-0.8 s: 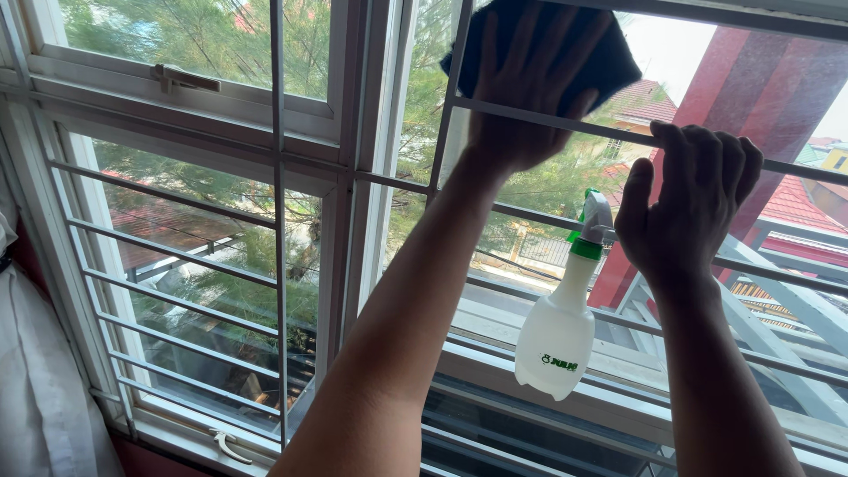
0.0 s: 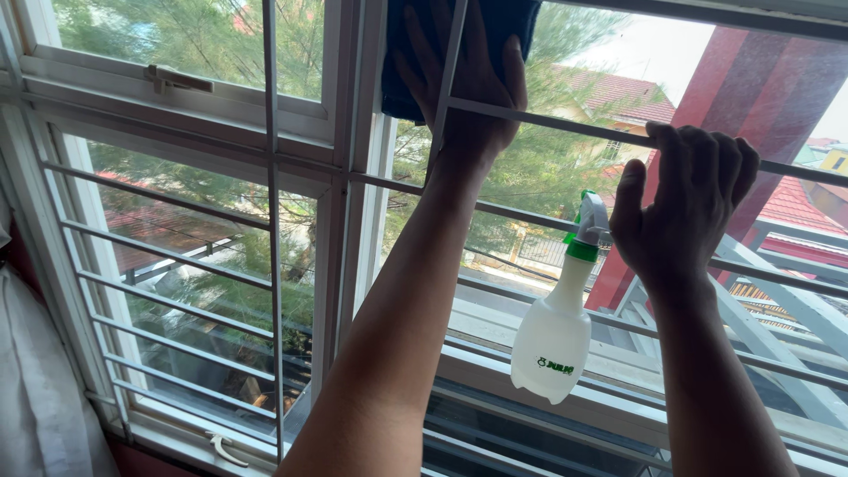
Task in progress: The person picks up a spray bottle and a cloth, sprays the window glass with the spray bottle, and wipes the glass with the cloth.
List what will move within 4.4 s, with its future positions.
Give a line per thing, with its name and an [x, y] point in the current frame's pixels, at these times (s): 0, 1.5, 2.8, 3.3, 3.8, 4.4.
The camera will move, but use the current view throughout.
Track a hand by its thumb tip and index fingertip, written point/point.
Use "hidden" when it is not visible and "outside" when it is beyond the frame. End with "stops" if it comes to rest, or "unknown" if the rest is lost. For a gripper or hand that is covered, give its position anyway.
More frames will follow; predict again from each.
dark blue cloth: [457, 50] [490, 49] [542, 60] [523, 43] [471, 50] [471, 63]
left hand: [508, 48]/outside [543, 63]/outside [596, 110]/[603, 38] [570, 70]/outside [524, 38]/outside [519, 86]/[490, 25]
right hand: [638, 166]/[652, 145] [646, 165]/[657, 149] [646, 164]/[664, 140] [649, 167]/[664, 147] [650, 168]/[665, 151] [636, 159]/[660, 110]

